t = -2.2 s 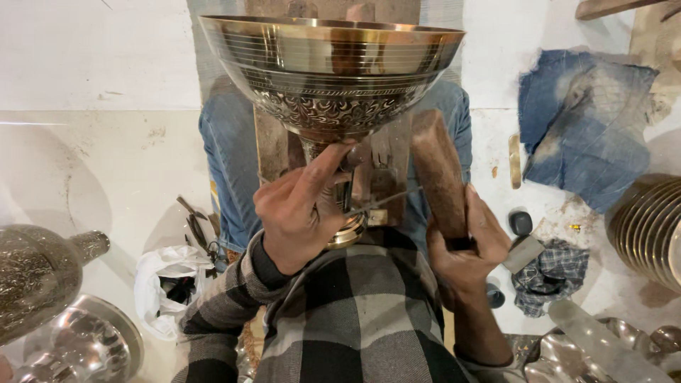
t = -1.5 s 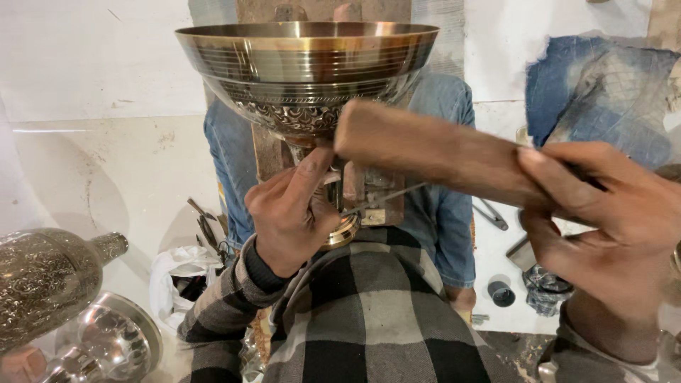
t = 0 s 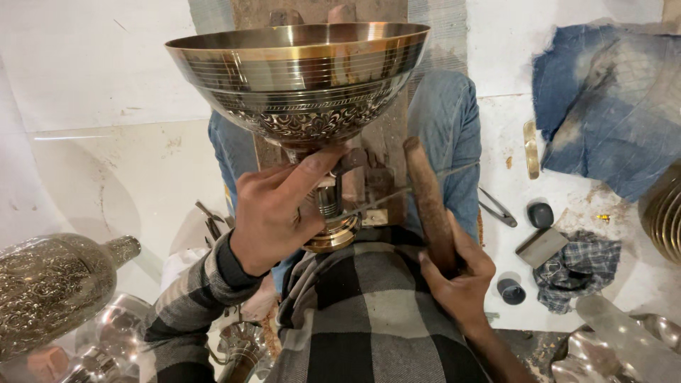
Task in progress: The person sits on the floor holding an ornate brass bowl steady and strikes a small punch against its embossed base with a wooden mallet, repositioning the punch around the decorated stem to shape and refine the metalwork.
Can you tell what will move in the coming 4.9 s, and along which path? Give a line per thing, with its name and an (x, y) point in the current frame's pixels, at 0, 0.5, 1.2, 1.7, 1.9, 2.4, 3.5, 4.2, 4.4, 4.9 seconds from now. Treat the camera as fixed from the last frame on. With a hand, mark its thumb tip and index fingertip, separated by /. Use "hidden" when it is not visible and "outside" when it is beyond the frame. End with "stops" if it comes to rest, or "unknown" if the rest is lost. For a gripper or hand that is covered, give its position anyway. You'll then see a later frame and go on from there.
wooden mallet stick: (431, 207) (471, 161) (333, 162) (315, 176) (385, 148) (458, 208) (464, 123) (299, 143) (280, 159) (279, 147)
small metal punch: (346, 163) (344, 164) (331, 170) (323, 174) (320, 176) (371, 181) (325, 166) (294, 184) hidden hidden
left hand: (305, 195)/(341, 139) (312, 199)/(336, 145) (296, 194)/(289, 177) (300, 204)/(301, 186) (310, 211)/(306, 162) (330, 203)/(359, 164) (295, 209)/(319, 157) (297, 208)/(285, 156) (291, 205)/(283, 170) (300, 218)/(273, 179)
right hand: (426, 255)/(449, 215) (483, 216)/(510, 160) (448, 181)/(354, 138) (460, 211)/(391, 145) (450, 210)/(432, 128) (469, 249)/(495, 216) (467, 216)/(465, 156) (413, 177)/(354, 123) (387, 167)/(306, 132) (397, 168)/(310, 134)

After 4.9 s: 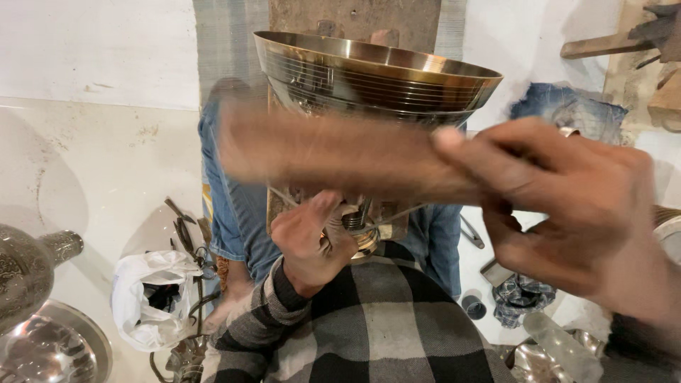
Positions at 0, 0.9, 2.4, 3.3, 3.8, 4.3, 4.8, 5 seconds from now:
wooden mallet stick: (367, 157) (454, 259) (370, 152) (458, 196) (407, 203) (382, 164) (485, 185) (454, 224)
small metal punch: hidden (404, 244) (322, 200) (355, 202) (343, 202) (333, 202) (325, 175) (380, 190)
left hand: (343, 228)/(336, 187) (368, 245)/(400, 226) (313, 202)/(315, 183) (321, 222)/(353, 188) (315, 216)/(342, 200) (318, 203)/(324, 186) (332, 190)/(328, 161) (334, 199)/(369, 168)
right hand: (476, 191)/(422, 151) (445, 275)/(483, 268) (476, 218)/(419, 131) (484, 247)/(498, 202) (480, 246)/(465, 199) (448, 228)/(408, 151) (417, 225)/(432, 209) (414, 249)/(429, 233)

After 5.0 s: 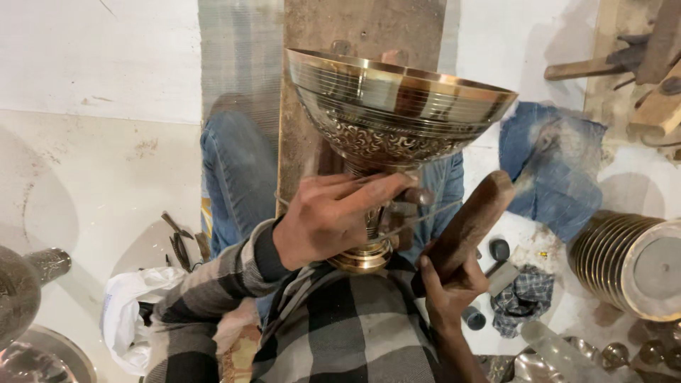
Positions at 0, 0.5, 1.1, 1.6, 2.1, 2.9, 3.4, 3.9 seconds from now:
wooden mallet stick: (466, 231) (472, 221) (470, 191) (417, 134) (511, 177) (536, 241) (472, 253) (444, 275)
small metal punch: (409, 195) (436, 208) (394, 191) (360, 178) (415, 182) (452, 206) (455, 222) (437, 243)
left hand: (360, 206)/(403, 173) (369, 201)/(434, 180) (356, 220)/(384, 179) (345, 194)/(351, 164) (366, 220)/(414, 174) (392, 209)/(445, 186) (414, 221)/(455, 197) (407, 221)/(419, 219)
right hand: (427, 256)/(441, 241) (457, 257)/(491, 229) (547, 253)/(539, 198) (533, 210)/(496, 124) (460, 229)/(476, 207) (485, 271)/(509, 248) (454, 278)/(473, 264) (441, 285)/(466, 281)

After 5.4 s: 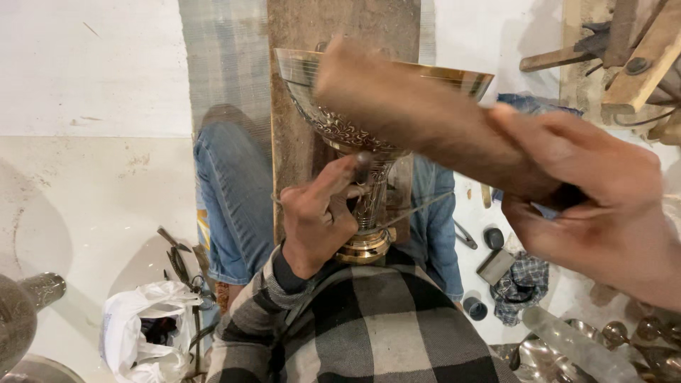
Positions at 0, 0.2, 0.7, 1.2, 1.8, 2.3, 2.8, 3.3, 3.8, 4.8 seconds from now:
wooden mallet stick: (442, 126) (414, 132) (488, 180) (466, 182) (549, 179) (471, 227) (461, 253) (480, 281) (449, 284) (434, 162)
small metal punch: (362, 170) (349, 166) (375, 167) (407, 179) (436, 187) (417, 200) (422, 214) (417, 225) (404, 246) (355, 178)
left hand: (339, 187)/(356, 154) (337, 186)/(340, 151) (359, 181)/(374, 153) (359, 212)/(402, 159) (383, 213)/(421, 171) (372, 188)/(416, 186) (375, 195)/(440, 190) (379, 200)/(428, 205) (377, 215)/(414, 222) (333, 178)/(355, 158)
right hand: (496, 194)/(475, 126) (514, 193)/(466, 106) (439, 228)/(452, 197) (443, 228)/(475, 190) (510, 237)/(544, 191) (468, 266)/(495, 234) (449, 275)/(476, 257) (445, 283)/(471, 275) (452, 288)/(493, 306) (499, 211)/(472, 149)

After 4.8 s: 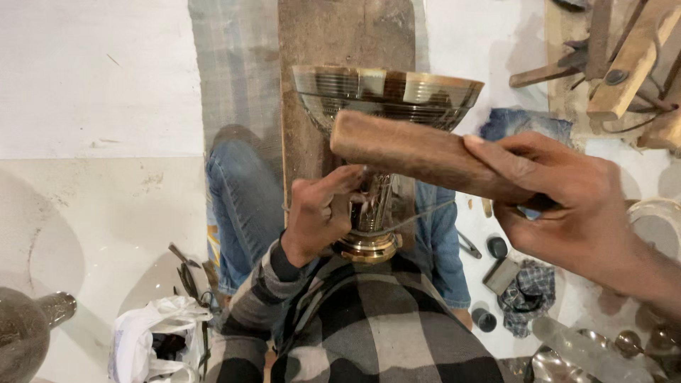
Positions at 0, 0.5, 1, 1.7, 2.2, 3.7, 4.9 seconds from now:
wooden mallet stick: (436, 160) (385, 132) (451, 148) (473, 197) (466, 235) (413, 142) (430, 162)
small metal punch: (364, 180) (343, 175) (385, 181) (399, 195) (403, 210) (350, 186) (388, 194)
left hand: (344, 181)/(363, 161) (336, 191)/(345, 169) (347, 202)/(375, 169) (359, 198)/(401, 177) (360, 207)/(406, 195) (334, 192)/(354, 173) (353, 207)/(383, 177)
right hand: (497, 202)/(469, 146) (480, 177)/(409, 106) (442, 215)/(443, 164) (506, 240)/(507, 196) (482, 273)/(498, 240) (482, 201)/(443, 118) (479, 204)/(466, 149)

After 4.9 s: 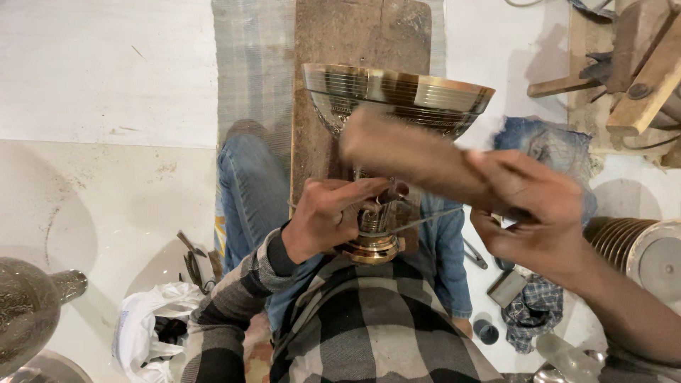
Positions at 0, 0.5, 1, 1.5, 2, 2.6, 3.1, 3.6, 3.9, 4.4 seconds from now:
wooden mallet stick: (434, 165) (436, 186) (431, 214) (453, 226) (431, 188) (473, 182) (540, 105) (548, 121) (520, 217) (454, 167)
small metal punch: (390, 195) (381, 201) (380, 209) (380, 217) (369, 204) (373, 209) (316, 197) (310, 180) (354, 171) (378, 179)
ornate brass pedestal bowl: (393, 117) (393, 117) (393, 117) (393, 117) (393, 117) (393, 117) (389, 136) (392, 133) (388, 122) (388, 122)
left hand: (355, 205)/(386, 177) (348, 211)/(383, 185) (344, 216)/(377, 203) (355, 216)/(385, 208) (350, 207)/(370, 190) (337, 206)/(370, 195) (339, 215)/(326, 189) (330, 193)/(314, 165) (360, 187)/(358, 160) (356, 186)/(370, 163)
right hand: (481, 210)/(470, 153) (490, 228)/(473, 175) (481, 248)/(468, 206) (485, 263)/(489, 225) (501, 222)/(480, 174) (507, 224)/(511, 158) (472, 141)/(494, 97) (476, 153)/(504, 124) (439, 181)/(457, 167) (513, 215)/(489, 163)

